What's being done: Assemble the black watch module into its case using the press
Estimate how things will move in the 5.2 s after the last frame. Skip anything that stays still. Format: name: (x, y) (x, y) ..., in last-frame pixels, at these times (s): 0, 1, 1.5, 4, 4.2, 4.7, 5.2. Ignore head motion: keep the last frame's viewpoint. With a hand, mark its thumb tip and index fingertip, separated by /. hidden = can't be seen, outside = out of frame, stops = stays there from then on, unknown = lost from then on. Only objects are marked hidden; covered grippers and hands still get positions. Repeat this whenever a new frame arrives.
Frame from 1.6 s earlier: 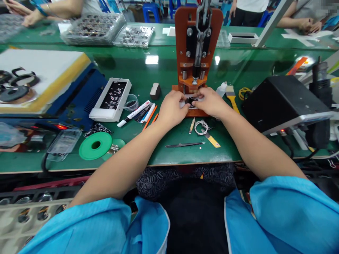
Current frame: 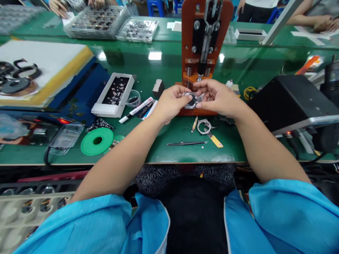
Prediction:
black round watch module: (192, 100) (201, 102) (197, 97) (197, 99) (196, 99) (194, 94) (198, 94)
dark watch case ring: (192, 102) (201, 102) (197, 98) (197, 100) (196, 100) (194, 96) (198, 96)
metal press lever: (211, 16) (211, 16) (211, 16) (215, 9) (212, 14) stops
left hand: (192, 98)/(190, 94) (188, 95)/(186, 94) (189, 104)/(191, 102) (191, 108)/(193, 100) (190, 107)/(192, 100) (189, 101)/(191, 94) (194, 106)/(194, 89)
right hand: (195, 108)/(192, 89) (201, 112)/(202, 99) (193, 106)/(197, 94) outside (204, 88)/(200, 89) (200, 96)/(198, 97) (198, 87)/(205, 93)

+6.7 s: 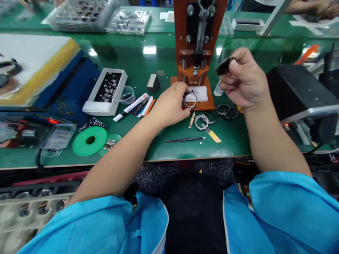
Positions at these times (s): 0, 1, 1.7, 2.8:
black round watch module: (225, 67) (219, 69) (184, 94) (184, 94)
dark watch case ring: (190, 100) (214, 118) hidden hidden
left hand: (185, 109)/(187, 94) (211, 118)/(209, 110) (183, 92)/(178, 97) (183, 91)/(180, 94)
right hand: (226, 64)/(234, 66) (212, 66)/(224, 66) (191, 98)/(189, 88) (191, 100)/(189, 102)

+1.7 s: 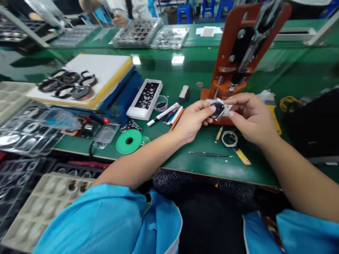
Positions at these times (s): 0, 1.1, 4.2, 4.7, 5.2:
left hand: (216, 107)/(211, 111) (216, 105)/(212, 108) (218, 122)/(227, 133) (215, 120)/(227, 127) (214, 118)/(218, 120)
right hand: (225, 114)/(225, 104) (224, 115)/(222, 118) unknown

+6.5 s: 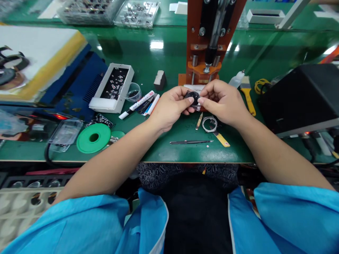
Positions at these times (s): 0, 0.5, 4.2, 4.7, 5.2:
left hand: (193, 99)/(193, 97) (193, 97)/(191, 95) (193, 103)/(198, 97) (193, 105)/(196, 99) (192, 108)/(198, 103)
right hand: (199, 100)/(202, 99) (197, 97)/(204, 94) (204, 102)/(204, 100) (197, 102)/(199, 103) (201, 105)/(199, 107)

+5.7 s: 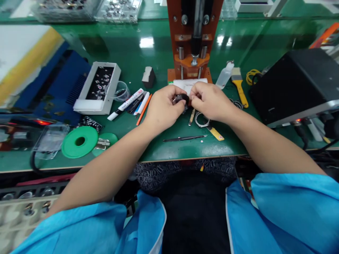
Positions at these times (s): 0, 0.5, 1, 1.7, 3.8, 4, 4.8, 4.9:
black round watch module: (182, 99) (182, 95) (184, 95) (180, 128) hidden hidden (172, 146) (172, 146)
yellow-handled knife: (216, 133) (216, 133) (216, 133) (216, 133) hidden hidden (240, 138) (239, 139)
left hand: (183, 103)/(186, 97) (183, 97)/(182, 91) (183, 97)/(181, 91) (181, 129)/(182, 118) (188, 176)/(195, 159) (193, 207)/(205, 182) unknown
right hand: (193, 100)/(194, 100) (186, 95)/(191, 96) (188, 97)/(192, 96) (198, 101)/(200, 102) unknown

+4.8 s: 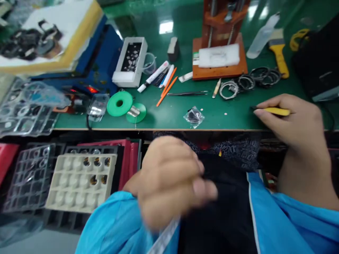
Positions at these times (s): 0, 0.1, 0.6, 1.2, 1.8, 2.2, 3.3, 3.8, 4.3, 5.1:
yellow-handled knife: (273, 111) (272, 112) (222, 122) (222, 126) (220, 127) (221, 128) (219, 127) (220, 126) (222, 125) (221, 123)
right hand: (258, 109)/(258, 108) (254, 111)/(255, 110) (211, 123)/(212, 119) (211, 124)/(214, 125) (211, 123)/(214, 129) (211, 123)/(214, 129) (210, 122)/(213, 129) (211, 122)/(213, 129) (212, 121)/(215, 128) (212, 120)/(216, 126)

